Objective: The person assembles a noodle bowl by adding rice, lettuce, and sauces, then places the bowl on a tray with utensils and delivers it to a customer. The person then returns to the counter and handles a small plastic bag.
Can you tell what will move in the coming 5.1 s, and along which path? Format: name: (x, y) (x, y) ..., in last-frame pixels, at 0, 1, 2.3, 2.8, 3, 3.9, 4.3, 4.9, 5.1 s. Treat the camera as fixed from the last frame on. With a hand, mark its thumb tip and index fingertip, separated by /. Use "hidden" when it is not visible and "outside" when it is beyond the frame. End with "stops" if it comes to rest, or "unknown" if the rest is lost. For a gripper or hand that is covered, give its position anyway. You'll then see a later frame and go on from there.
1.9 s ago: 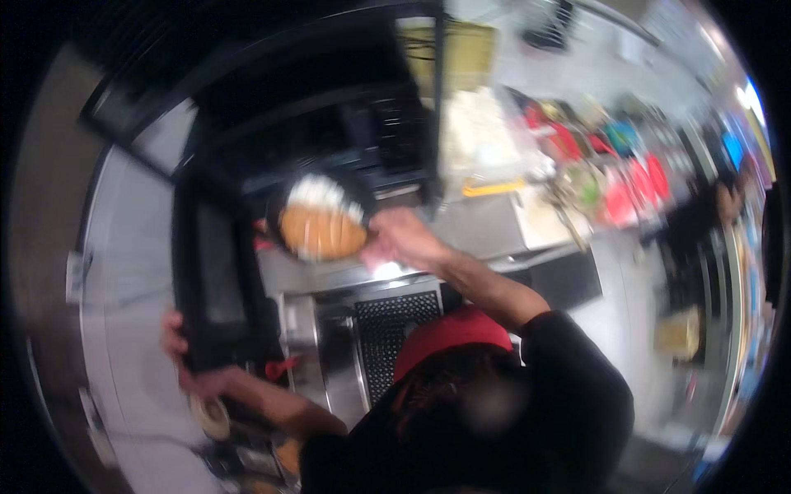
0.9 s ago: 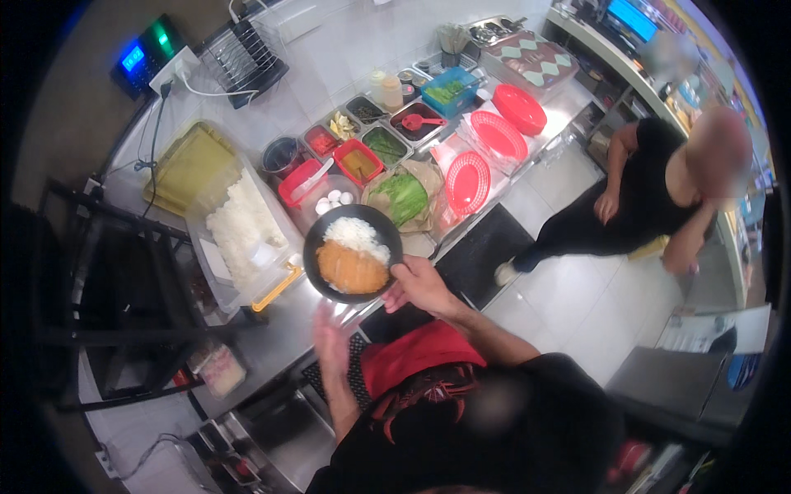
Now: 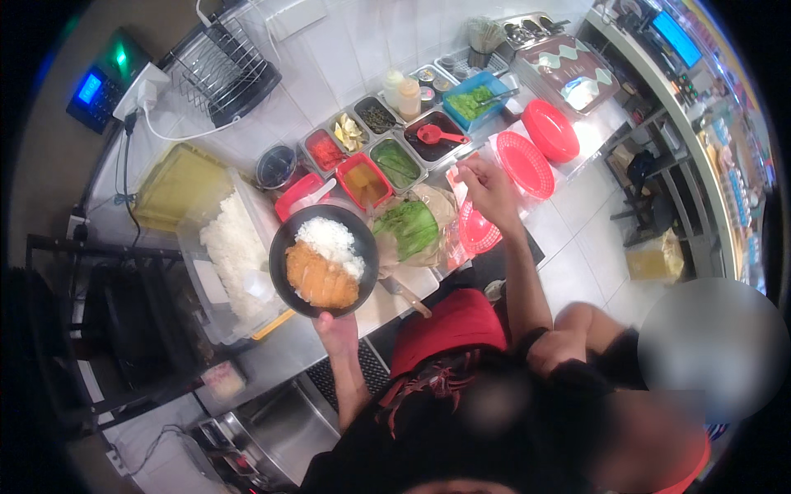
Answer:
black bowl of rice and cutlet: (324, 261) (375, 220) (376, 186) (381, 185) (396, 178) (441, 171) (426, 178) (402, 194) (402, 191)
left hand: (326, 316)/(318, 278) (386, 264)/(367, 240) (380, 220)/(366, 204) (378, 218)/(371, 206) (379, 208)/(379, 194) (397, 183)/(405, 169) (386, 196)/(395, 180) (366, 220)/(371, 200) (365, 214)/(372, 196)
right hand: (464, 178)/(461, 176) (450, 152)/(453, 145) (447, 151)/(451, 155) (460, 143)/(458, 149) (475, 128)/(474, 138) (480, 131)/(476, 129) (473, 121)/(476, 132) (447, 147)/(451, 157) (461, 134)/(464, 144)

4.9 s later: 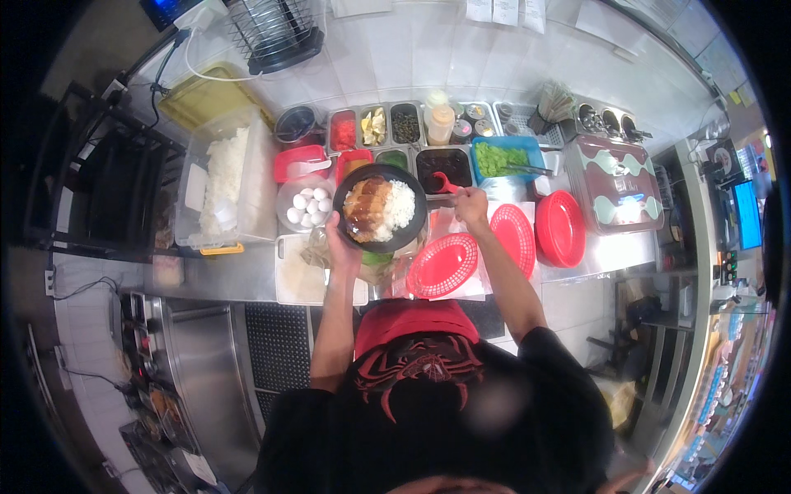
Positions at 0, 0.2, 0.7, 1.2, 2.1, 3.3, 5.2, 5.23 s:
black bowl of rice and cutlet: (379, 207) (380, 205) (422, 187) (426, 195) (382, 224) (456, 169) (433, 185) (435, 184)
red plastic ladle: (446, 184) (449, 176) (431, 178) (434, 164) (450, 180) stops
metal tongs: (528, 169) (528, 169) (528, 169) (528, 169) hidden (553, 143) (532, 155) (535, 154)
portion of chopped lettuce: hidden hidden hidden hidden hidden (534, 130) (449, 186) (451, 184)
left hand: (332, 213)/(351, 198) (334, 207)/(354, 195) (375, 176)/(400, 173) (379, 181)/(405, 177) (333, 227)/(353, 213) (427, 187)/(439, 177) (402, 206)/(413, 193) (405, 204)/(418, 191)
right hand: (457, 188)/(455, 199) (474, 184)/(470, 195) (473, 186)/(470, 190) (470, 178)/(470, 173) (523, 155)/(533, 150) (572, 152)/(574, 152) (549, 161)/(550, 159) (552, 159)/(553, 157)

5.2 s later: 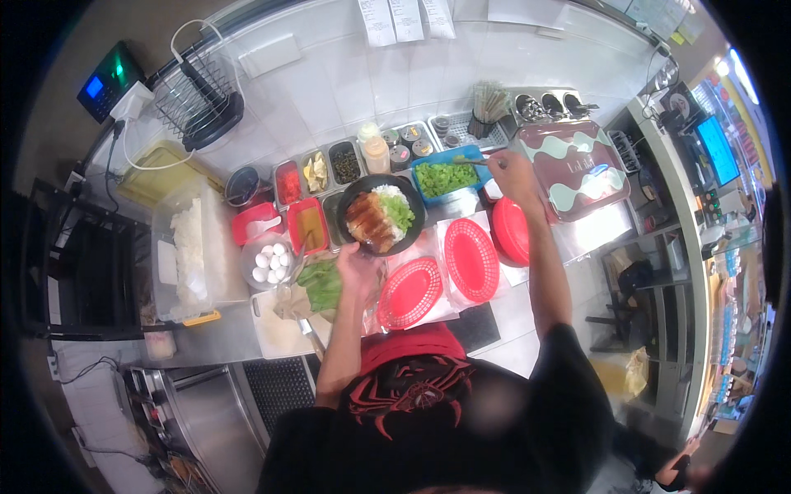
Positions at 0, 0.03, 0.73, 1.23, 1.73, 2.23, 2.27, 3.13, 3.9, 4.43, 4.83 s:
black bowl of rice and cutlet: (381, 215) (382, 214) (396, 206) (388, 210) (407, 202) (409, 212) (409, 213) (386, 227) (330, 260) (326, 244) (351, 229)
metal tongs: (473, 161) (475, 159) (463, 158) (466, 161) (484, 162) (447, 185) (448, 185) (465, 173) hidden hidden hidden
squeeze bottle of orange sauce: (376, 154) (376, 154) (376, 154) (376, 154) (376, 154) (376, 154) (376, 154) (376, 154) (377, 147) (406, 128) (404, 208)
portion of chopped lettuce: (397, 211) (398, 210) (411, 200) (403, 204) (422, 195) (425, 206) (425, 207) (402, 220) (344, 247) (330, 227) (354, 213)
left hand: (353, 243)/(364, 226) (356, 240)/(368, 223) (368, 232)/(382, 214) (360, 238)/(371, 221) (380, 225)/(395, 212) (379, 232)/(398, 214) (379, 233)/(399, 214) (355, 254)/(371, 231) (309, 299)/(317, 267) (338, 283)/(329, 262) (365, 268)/(354, 249)
right hand: (491, 162)/(493, 160) (493, 161)/(495, 158) (479, 157)/(487, 157) (480, 157)/(484, 156) (511, 163)/(511, 159) (470, 188)/(474, 179) (472, 188)/(475, 180) (480, 170)/(485, 170) (370, 157)/(397, 136) (420, 101)/(426, 87) (417, 218)/(401, 187)

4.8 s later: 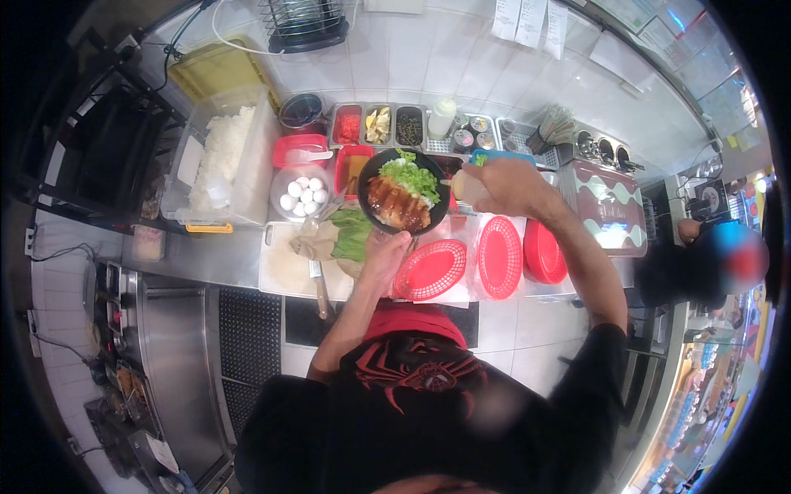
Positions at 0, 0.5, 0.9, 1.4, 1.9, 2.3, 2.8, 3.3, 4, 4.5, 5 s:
black bowl of rice and cutlet: (403, 191) (410, 194) (414, 199) (423, 204) (426, 204) (419, 202) (406, 193) (349, 186) (315, 214) (319, 225) (367, 213)
squeeze bottle of orange sauce: (476, 186) (468, 188) (457, 185) (446, 181) (441, 211) (452, 203) (484, 212) (460, 119) (445, 132) stops
portion of chopped lettuce: (412, 177) (418, 178) (420, 182) (429, 189) (424, 179) (422, 182) (415, 177) (361, 171) (326, 199) (333, 214) (384, 204)
left hand: (405, 233)/(398, 211) (408, 236)/(402, 212) (413, 240)/(404, 215) (420, 246)/(410, 220) (423, 248)/(411, 220) (418, 245)/(409, 222) (404, 231)/(401, 211) (348, 231)/(347, 206) (310, 262)/(309, 229) (301, 267)/(310, 234) (335, 246)/(354, 218)
right hand: (480, 200)/(473, 168) (475, 197)/(474, 174) (469, 192)/(464, 168) (459, 196)/(454, 167) (453, 223)/(450, 200) (466, 221)/(462, 201) (475, 226)/(464, 189) (451, 120)/(472, 107) (479, 123)/(483, 120) (453, 194)/(451, 189) (447, 254)/(439, 246)

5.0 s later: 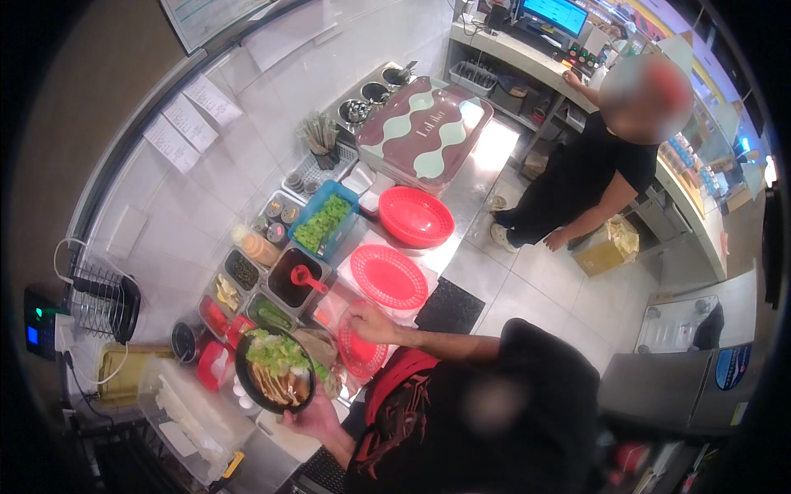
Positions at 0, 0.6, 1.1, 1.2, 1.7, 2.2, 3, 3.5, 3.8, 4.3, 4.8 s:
black bowl of rice and cutlet: (277, 369) (280, 422) (281, 444) (280, 445) (280, 432) (284, 419) (280, 406) (282, 425) (282, 421) (284, 367) (292, 352)
seasoning shaker with metal lid: (277, 233) (277, 233) (277, 233) (277, 233) (277, 233) (277, 233) (277, 233) (277, 233) (275, 236) (271, 243) (306, 319)
portion of chopped lettuce: (278, 352) (276, 407) (274, 432) (273, 432) (278, 416) (284, 403) (280, 389) (282, 409) (283, 406) (288, 351) (296, 336)
left hand: (285, 412)/(277, 379) (302, 459)/(282, 433) (304, 477)/(284, 452) (302, 478)/(283, 451) (290, 471)/(274, 444) (288, 460)/(276, 431) (283, 449)/(272, 421) (287, 465)/(275, 436) (289, 462)/(276, 434) (282, 409)/(279, 379) (290, 391)/(290, 358)
right hand: (354, 323)/(343, 325) (349, 349)/(345, 356) (338, 328)/(335, 336) (336, 329)/(333, 338) (344, 332)/(339, 338) (343, 329)/(337, 333) (340, 323)/(334, 324) (282, 229)/(282, 210) (285, 241)/(282, 216) (276, 270)/(261, 235) (325, 325)/(289, 318)

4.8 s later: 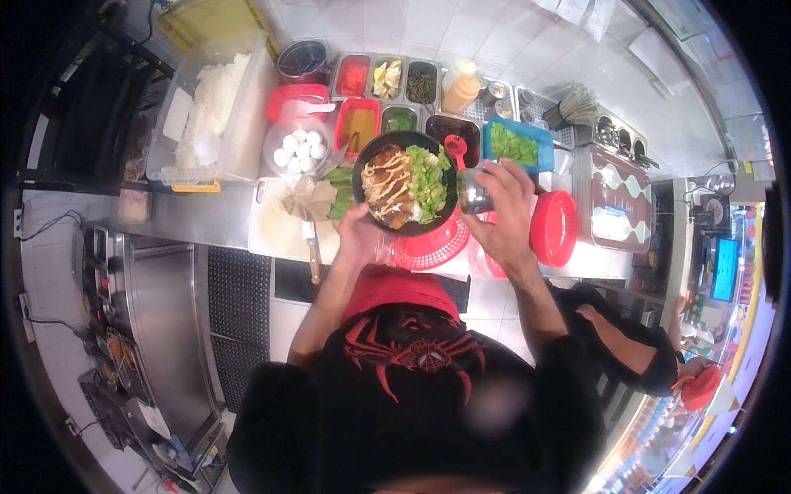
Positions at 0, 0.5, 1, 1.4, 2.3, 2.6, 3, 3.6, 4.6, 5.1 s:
black bowl of rice and cutlet: (405, 184) (408, 197) (421, 193) (419, 179) (400, 205) (477, 223) (585, 218) (635, 206) (649, 218) hidden
seasoning shaker with metal lid: (477, 190) (467, 179) (455, 183) (478, 170) (479, 103) (479, 103) (479, 103) (479, 103) (479, 103) hidden
white paper order tickets: (575, 11) (575, 11) (575, 11) (575, 11) (575, 11) (575, 11) (575, 11) outside (503, 215) (251, 373)
portion of chopped lettuce: (428, 180) (429, 196) (434, 196) (437, 174) (424, 201) (500, 225) (597, 223) (641, 215) (655, 228) hidden
left hand: (363, 205)/(388, 183) (363, 210)/(390, 193) (393, 214)/(403, 197) (388, 205)/(399, 186) (345, 233)/(359, 197) (408, 225)/(431, 203) (455, 220)/(468, 204) outside (465, 235)/(455, 232) (244, 354)/(247, 345)
right hand: (471, 209)/(478, 175) (469, 201)/(468, 162) (453, 204)/(450, 165) (460, 189)/(482, 153) (460, 196)/(460, 182) (465, 254)/(464, 230) (559, 241)/(560, 228) (619, 218)/(614, 213) (493, 220)/(498, 201) (263, 393)/(247, 385)

